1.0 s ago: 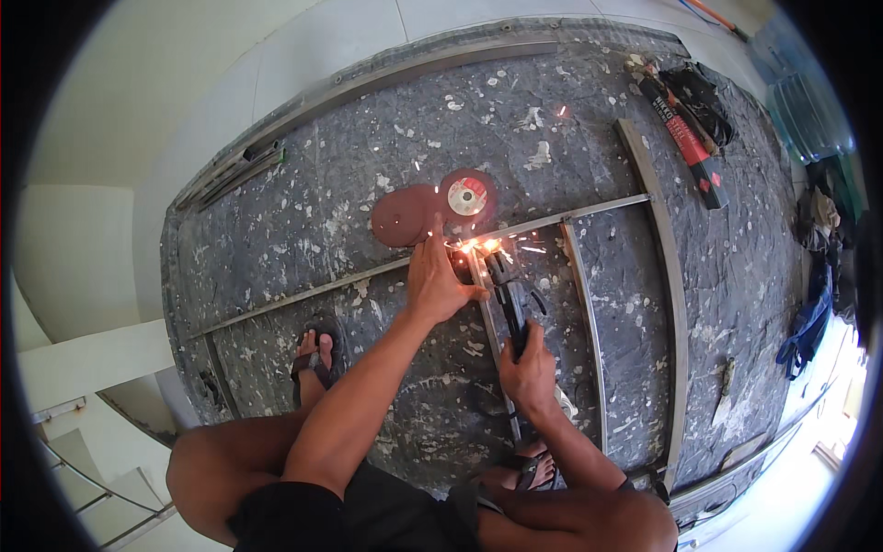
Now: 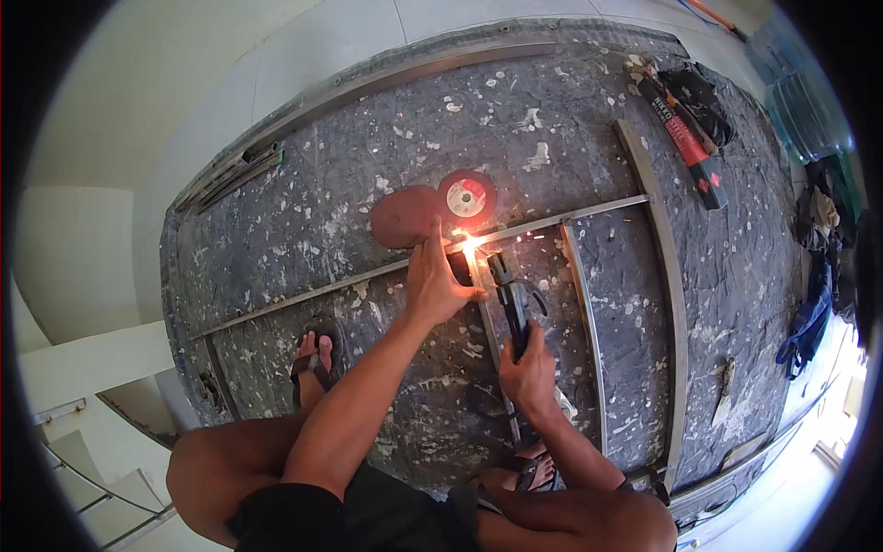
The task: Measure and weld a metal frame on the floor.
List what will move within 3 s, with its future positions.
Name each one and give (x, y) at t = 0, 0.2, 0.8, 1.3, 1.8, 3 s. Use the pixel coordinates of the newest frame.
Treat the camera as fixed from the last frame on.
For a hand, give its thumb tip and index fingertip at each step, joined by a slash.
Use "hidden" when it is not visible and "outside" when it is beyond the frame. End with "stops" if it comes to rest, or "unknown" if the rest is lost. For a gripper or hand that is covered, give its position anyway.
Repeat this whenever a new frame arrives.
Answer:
black welding electrode holder: (510, 305) (510, 304) (505, 305) (512, 303) (511, 301) (708, 429)
left hand: (485, 299)/(433, 213) (486, 300)/(430, 216) (486, 299)/(430, 214) (487, 299)/(429, 216) (487, 299)/(430, 215) (341, 298)/(362, 268)
right hand: (507, 345)/(524, 323) (507, 345)/(526, 321) (505, 348)/(520, 323) (509, 341)/(530, 319) (509, 343)/(528, 319) (665, 438)/(670, 432)

